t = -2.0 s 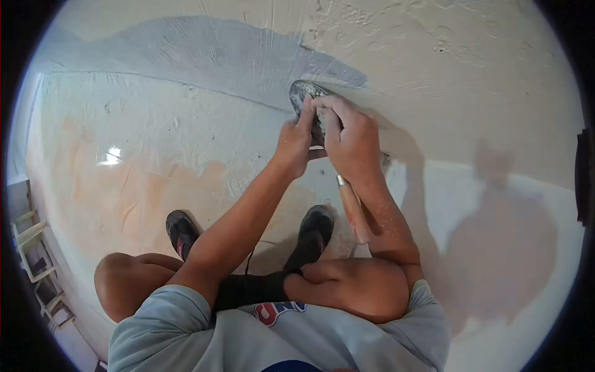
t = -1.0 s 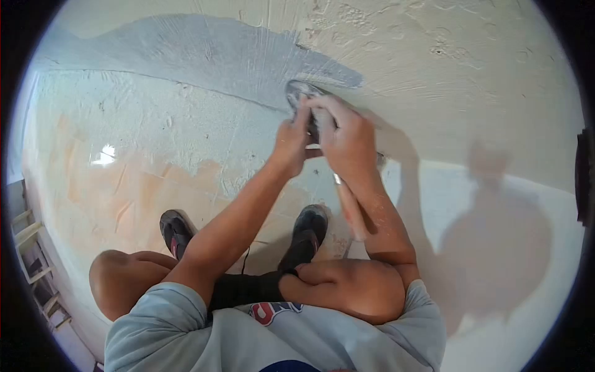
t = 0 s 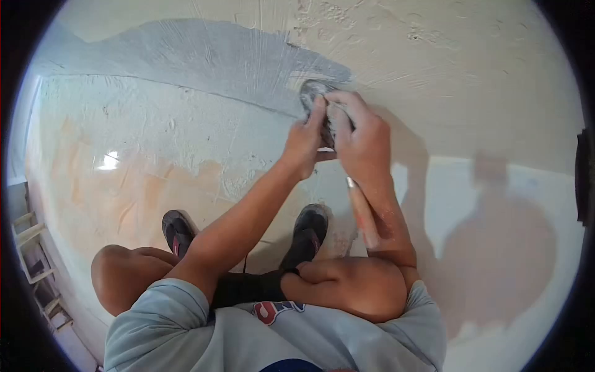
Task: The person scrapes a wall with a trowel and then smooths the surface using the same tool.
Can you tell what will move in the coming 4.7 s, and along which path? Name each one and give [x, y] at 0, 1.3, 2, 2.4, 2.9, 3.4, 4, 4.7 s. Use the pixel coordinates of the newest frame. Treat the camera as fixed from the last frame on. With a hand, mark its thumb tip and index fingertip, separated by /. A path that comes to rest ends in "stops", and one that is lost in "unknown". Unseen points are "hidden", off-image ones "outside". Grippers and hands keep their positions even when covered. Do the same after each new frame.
metal trowel with wooden handle: [327, 130] [362, 141] [314, 124] [365, 138] [311, 122] [360, 139] [315, 125] [295, 119]
left hand: [318, 96]/[336, 121] [353, 104]/[364, 127] [305, 95]/[325, 117] [358, 102]/[369, 125] [302, 94]/[324, 113] [349, 101]/[362, 128] [305, 94]/[324, 115] [284, 92]/[309, 109]
right hand: [339, 108]/[333, 97] [375, 120]/[367, 106] [323, 103]/[313, 94] [382, 116]/[374, 102] [320, 105]/[312, 100] [369, 116]/[363, 106] [323, 103]/[315, 96] [299, 98]/[292, 95]

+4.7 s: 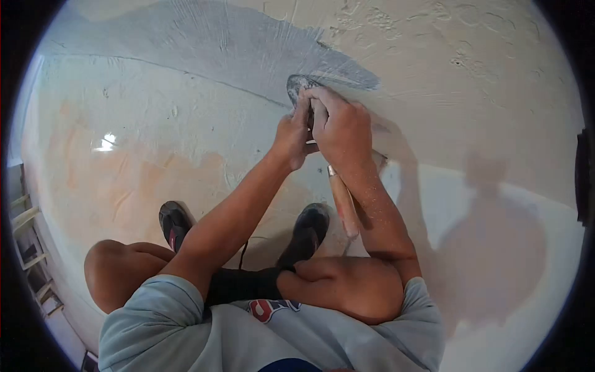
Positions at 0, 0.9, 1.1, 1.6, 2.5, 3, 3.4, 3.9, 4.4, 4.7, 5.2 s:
metal trowel with wooden handle: [311, 121] [325, 125] [346, 137] [328, 127] [324, 126] [371, 145] [354, 138] [372, 151] [317, 125] [343, 134] [329, 128]
left hand: [301, 91]/[324, 111] [317, 95]/[335, 119] [340, 103]/[354, 125] [322, 97]/[340, 120] [317, 96]/[337, 116] [365, 109]/[369, 132] [344, 100]/[356, 126] [365, 111]/[369, 133] [309, 88]/[327, 112] [335, 97]/[345, 121] [321, 92]/[337, 117]
right hand: [318, 101]/[311, 97] [338, 108]/[328, 102] [362, 116]/[354, 106] [338, 107]/[331, 101] [336, 105]/[327, 101] [384, 135]/[387, 115] [370, 123]/[369, 124] [388, 137]/[385, 133] [333, 106]/[331, 110] [361, 118]/[358, 116] [343, 113]/[342, 104]

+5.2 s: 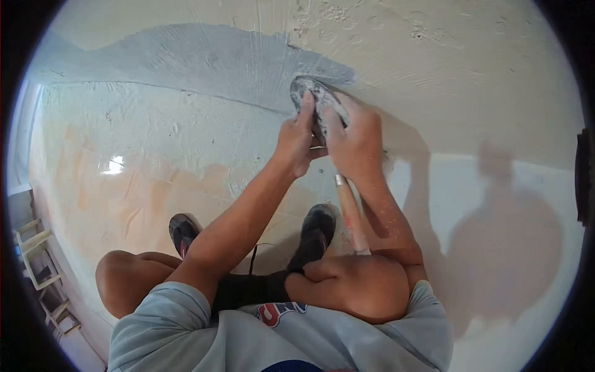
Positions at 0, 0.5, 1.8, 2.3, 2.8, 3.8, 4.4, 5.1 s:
metal trowel with wooden handle: [319, 126] [360, 139] [303, 121] [363, 139] [323, 129] [347, 134] [354, 135] [330, 128]
left hand: [307, 92]/[328, 115] [348, 101]/[360, 126] [293, 90]/[315, 111] [351, 99]/[362, 125] [308, 94]/[327, 119] [334, 97]/[349, 120] [339, 97]/[351, 122] [317, 93]/[332, 115]
right hand: [328, 109]/[327, 101] [372, 122]/[370, 111] [312, 104]/[312, 94] [374, 121]/[372, 114] [330, 109]/[328, 98] [359, 119]/[357, 106] [366, 118]/[365, 105] [343, 108]/[340, 99]

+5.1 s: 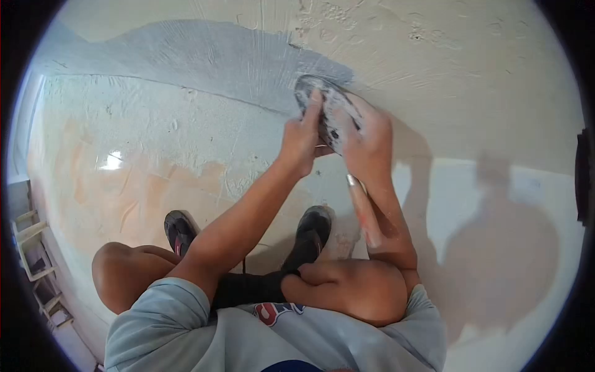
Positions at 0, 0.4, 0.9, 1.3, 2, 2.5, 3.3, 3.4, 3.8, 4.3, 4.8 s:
metal trowel with wooden handle: [328, 128] [354, 136] [337, 129] [345, 133] [343, 135] [357, 138] [363, 141] [359, 140] [356, 139] [359, 140] [339, 132]
left hand: [317, 93]/[331, 116] [341, 97]/[352, 121] [323, 93]/[337, 119] [330, 94]/[344, 122] [333, 96]/[342, 121] [343, 100]/[352, 123] [351, 101]/[359, 125] [348, 100]/[358, 124] [344, 99]/[355, 126] [342, 100]/[352, 127] [322, 93]/[340, 119]
right hand: [342, 108]/[339, 99] [366, 115]/[364, 106] [349, 109]/[348, 97] [355, 111]/[354, 96] [358, 113]/[358, 99] [366, 121]/[366, 107] [380, 125]/[379, 106] [375, 122]/[373, 103] [371, 120]/[367, 102] [368, 119]/[365, 102] [349, 110]/[345, 93]

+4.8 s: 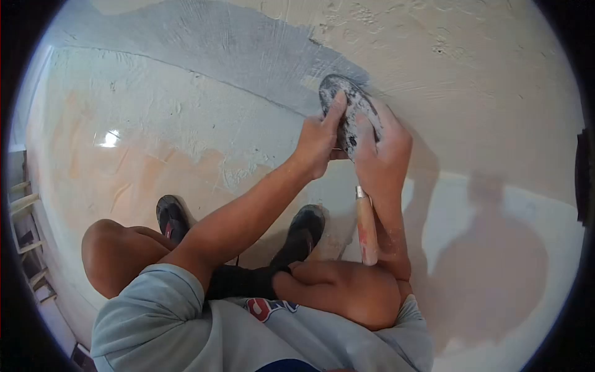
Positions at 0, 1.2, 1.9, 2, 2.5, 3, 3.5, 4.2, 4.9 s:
metal trowel with wooden handle: [350, 133] [329, 119] [335, 111] [348, 116] [331, 137] [313, 137] [353, 150] [357, 145] [339, 130]
left hand: [336, 92]/[350, 120] [319, 86]/[345, 111] [322, 72]/[353, 98] [332, 76]/[357, 104] [322, 104]/[332, 112] [300, 115]/[319, 118] [346, 113]/[355, 118] [347, 118]/[373, 131] [334, 114]/[361, 123]
right hand: [365, 112]/[361, 95] [345, 108]/[344, 94] [356, 102]/[354, 87] [370, 105]/[369, 90] [341, 124]/[344, 122] [290, 142]/[309, 124] [362, 142]/[367, 125] [372, 137]/[374, 116] [354, 125]/[352, 108]

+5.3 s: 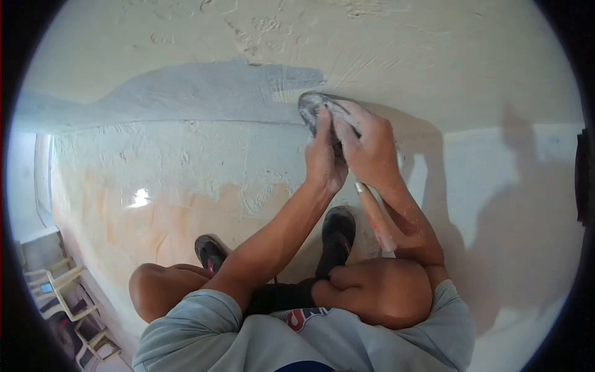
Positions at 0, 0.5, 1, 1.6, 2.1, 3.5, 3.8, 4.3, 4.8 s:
metal trowel with wooden handle: [337, 138] [341, 138] [314, 138] [320, 142] [341, 141] [297, 131] [326, 136] [295, 130] [348, 142]
left hand: [322, 112]/[350, 111] [321, 114]/[344, 115] [303, 111]/[322, 113] [308, 112]/[322, 113] [327, 111]/[341, 112] [282, 113]/[312, 110] [314, 111]/[330, 111] [283, 113]/[309, 109] [338, 111]/[347, 112]
right hand: [343, 121]/[339, 105] [338, 120]/[336, 104] [316, 119]/[311, 106] [320, 121]/[316, 107] [344, 120]/[340, 103] [294, 115]/[291, 102] [327, 117]/[323, 103] [292, 115]/[289, 103] [353, 121]/[351, 105]

